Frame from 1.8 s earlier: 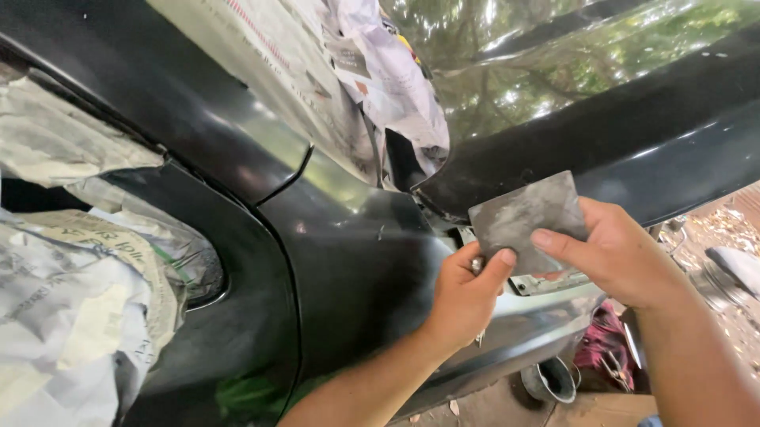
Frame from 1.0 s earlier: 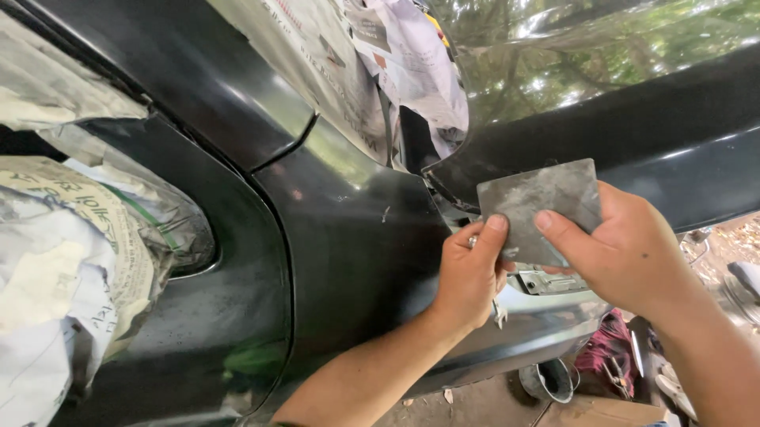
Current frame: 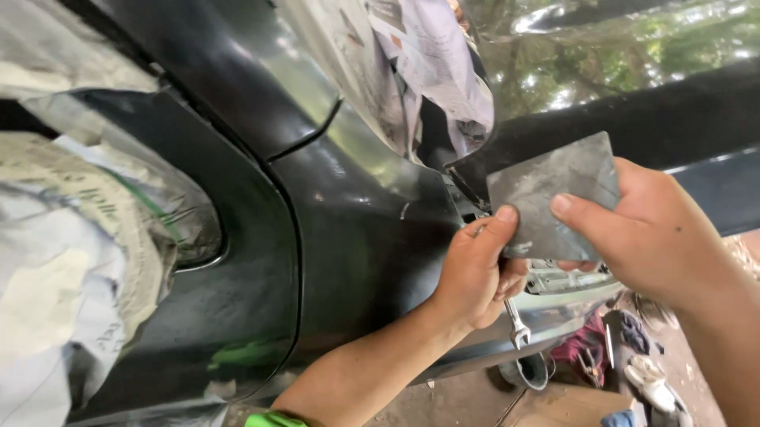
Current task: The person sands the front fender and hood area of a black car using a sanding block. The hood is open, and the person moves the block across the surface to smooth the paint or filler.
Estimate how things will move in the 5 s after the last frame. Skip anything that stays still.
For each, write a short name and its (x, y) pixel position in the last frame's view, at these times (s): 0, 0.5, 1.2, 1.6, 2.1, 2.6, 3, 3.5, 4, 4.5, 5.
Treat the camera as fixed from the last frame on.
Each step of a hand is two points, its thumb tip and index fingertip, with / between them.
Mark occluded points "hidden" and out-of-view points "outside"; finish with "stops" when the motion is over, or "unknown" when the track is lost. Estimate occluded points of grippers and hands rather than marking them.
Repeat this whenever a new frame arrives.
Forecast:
flat gray sanding block: (552, 196) (548, 195) (556, 202) (540, 192) (538, 200) (533, 221) (557, 300) (544, 358) (558, 381) (603, 383) (719, 322)
small silver wrench: (506, 299) (504, 296) (504, 305) (517, 299) (507, 301) (495, 322) (476, 277) (499, 292) (518, 309) (574, 276) (739, 269)
left hand: (508, 212)/(523, 243) (503, 212)/(516, 239) (508, 217)/(523, 243) (500, 217)/(514, 240) (497, 222)/(516, 240) (484, 242)/(493, 253) (512, 279)/(515, 266) (536, 311)/(544, 303) (550, 321)/(554, 318) (605, 277)/(578, 197) (748, 270)/outside
right hand: (564, 205)/(554, 195) (555, 201)/(546, 192) (559, 206)/(543, 197) (550, 202)/(539, 190) (560, 213)/(555, 205) (535, 231)/(533, 216) (562, 316)/(553, 292) (536, 367)/(538, 331) (553, 391)/(573, 340) (628, 402)/(597, 338) (703, 325)/(724, 294)

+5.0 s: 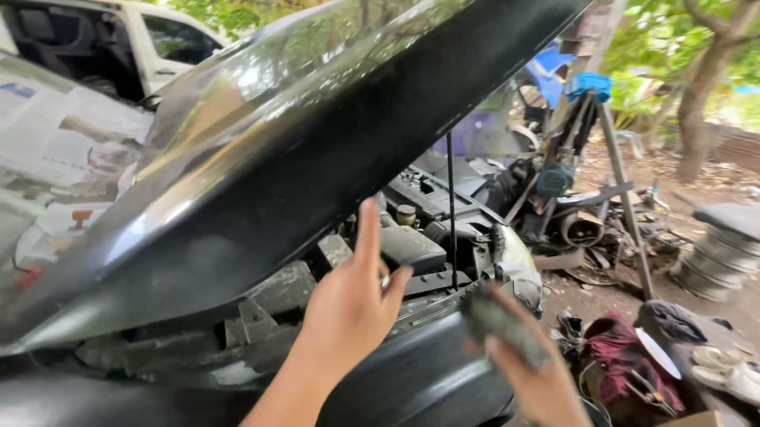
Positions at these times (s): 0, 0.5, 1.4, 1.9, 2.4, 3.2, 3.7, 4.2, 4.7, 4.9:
flat gray sanding block: (502, 326) (545, 284) (501, 310) (588, 156) (516, 62) (489, 65) (483, 63) (479, 67) (470, 79) (467, 77)
small silver wrench: (384, 280) hidden hidden (366, 262) (357, 184) (351, 181) (345, 186) (339, 189) stops
left hand: (404, 273)/(354, 199) (500, 254)/(492, 226) (490, 295)/(476, 309) (449, 189)/(438, 153) (432, 147)/(435, 133) (429, 148)/(430, 133) (419, 152)/(420, 157) (424, 154)/(415, 151) (417, 149)/(412, 149) (416, 149)/(412, 150)
right hand: (490, 338)/(489, 291) (566, 280)/(536, 256) (485, 326)/(471, 313) (587, 180)/(618, 109) (524, 58)/outside (460, 107)/(477, 19) (443, 117)/(461, 29) (439, 125)/(462, 44) (431, 133)/(450, 41) (432, 131)/(452, 44)

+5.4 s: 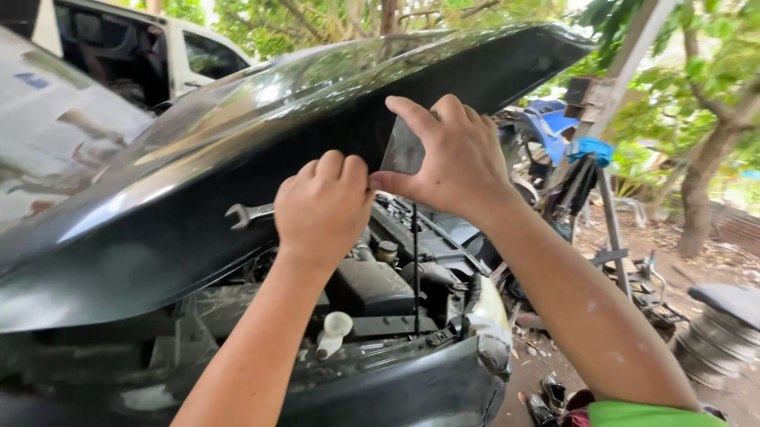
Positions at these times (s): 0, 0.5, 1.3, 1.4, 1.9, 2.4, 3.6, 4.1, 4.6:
flat gray sanding block: (408, 147) (563, 68) (520, 75) (495, 100) (483, 110) (431, 146) outside outside outside
small silver wrench: (268, 210) (270, 212) (266, 210) (266, 208) (271, 209) (272, 211) (266, 253) (155, 424) (173, 381)
left hand: (370, 187)/(354, 182) (371, 184)/(355, 182) (369, 184)/(352, 176) (369, 184)/(353, 179) (369, 185)/(353, 177) (377, 190)/(360, 180) (367, 215)/(365, 198) (254, 307)/(225, 263) (284, 310)/(254, 247)
right hand: (376, 182)/(395, 98) (524, 73)/(577, 12) (483, 108)/(500, 36) (472, 125)/(484, 52) (446, 125)/(484, 65) (389, 169)/(436, 96) outside unknown

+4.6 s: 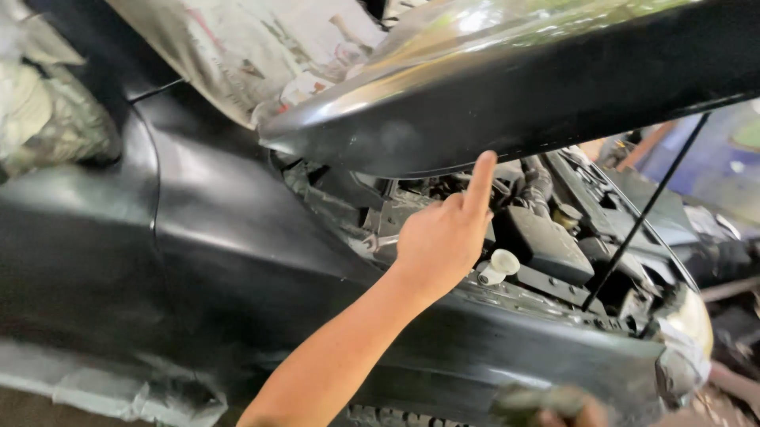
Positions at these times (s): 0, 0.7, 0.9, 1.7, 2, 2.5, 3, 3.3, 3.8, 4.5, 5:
flat gray sanding block: (537, 404) (547, 127) (546, 117) (541, 114) (530, 110) (536, 114) (514, 114) (508, 116) (517, 118) (518, 119) (487, 123)
small silver wrench: (394, 240) (366, 232) (383, 226) (464, 197) (455, 193) (469, 196) (457, 202) (446, 203) (453, 203) (462, 204) (443, 203)
left hand: (489, 221)/(488, 156) (461, 230)/(462, 160) (477, 219)/(490, 137) (479, 219)/(506, 142) (472, 213)/(492, 140) (485, 215)/(501, 140) (482, 208)/(485, 148) (474, 218)/(482, 151) (479, 216)/(479, 146) (485, 218)/(488, 150) (468, 208)/(462, 156)
right hand: outside/(580, 405) (572, 133)/(535, 88) (523, 156)/(531, 81) (522, 153)/(525, 96) (511, 149)/(516, 102) (516, 150)/(517, 101) (501, 158)/(499, 110) (496, 159)/(493, 114) (499, 158)/(494, 116) (497, 158)/(501, 116) (474, 164)/(474, 122)

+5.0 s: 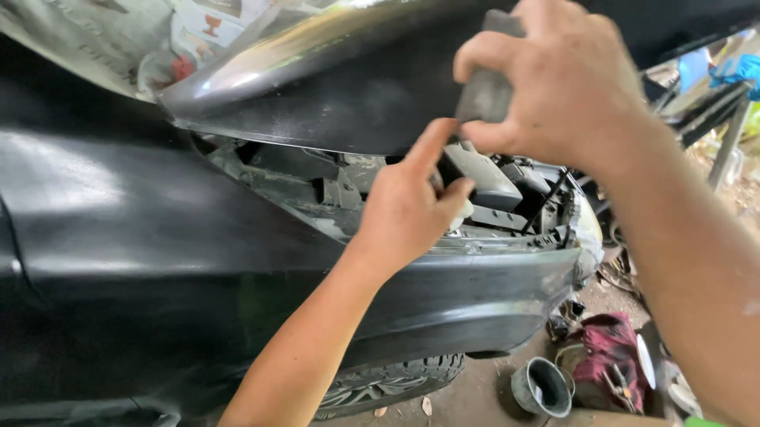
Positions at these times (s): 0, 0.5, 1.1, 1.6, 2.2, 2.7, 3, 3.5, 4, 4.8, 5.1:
flat gray sanding block: (489, 78) (511, 73) (456, 95) (447, 141) (417, 108) (424, 104) (363, 129) (387, 219) (403, 232) (404, 249) (437, 214)
small silver wrench: (436, 180) hidden hidden (344, 210) (335, 277) (384, 256) (348, 268) (290, 277) (226, 287) (284, 269) (328, 251)
left hand: (467, 182)/(453, 120) (475, 193)/(465, 116) (447, 202)/(425, 130) (377, 216)/(310, 131) (439, 246)/(394, 160) (417, 273)/(369, 185) (380, 281)/(332, 196) (305, 226)/(202, 141) (338, 236)/(297, 148) (395, 233)/(389, 147) (437, 223)/(439, 129)
right hand: (472, 131)/(474, 78) (485, 122)/(489, 64) (442, 141)/(445, 93) (416, 186)/(424, 121) (399, 146)/(409, 93) (395, 144)/(403, 95) (345, 160)/(344, 123) (364, 236)/(374, 183) (416, 222)/(420, 204) (423, 253)/(437, 235) (458, 212)/(464, 194)

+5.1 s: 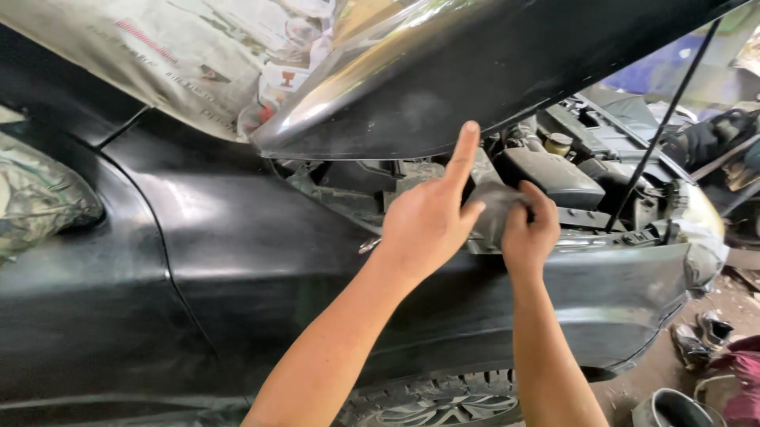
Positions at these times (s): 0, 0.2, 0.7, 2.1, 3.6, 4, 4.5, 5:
flat gray sanding block: (495, 211) (500, 212) (510, 213) (378, 195) (407, 114) (414, 118) (418, 125) (455, 108)
small silver wrench: (378, 243) (416, 224) (391, 231) (485, 279) (434, 259) stops
left hand: (480, 211)/(466, 121) (520, 193)/(523, 102) (497, 202)/(499, 113) (364, 225)/(366, 222) (393, 115)/(384, 90) (399, 117)/(391, 81) (415, 121)/(413, 94) (446, 105)/(442, 75)
right hand: (517, 206)/(522, 188) (521, 201)/(531, 188) (516, 212)/(528, 191) (460, 265)/(462, 262) (417, 224)/(419, 230) stops

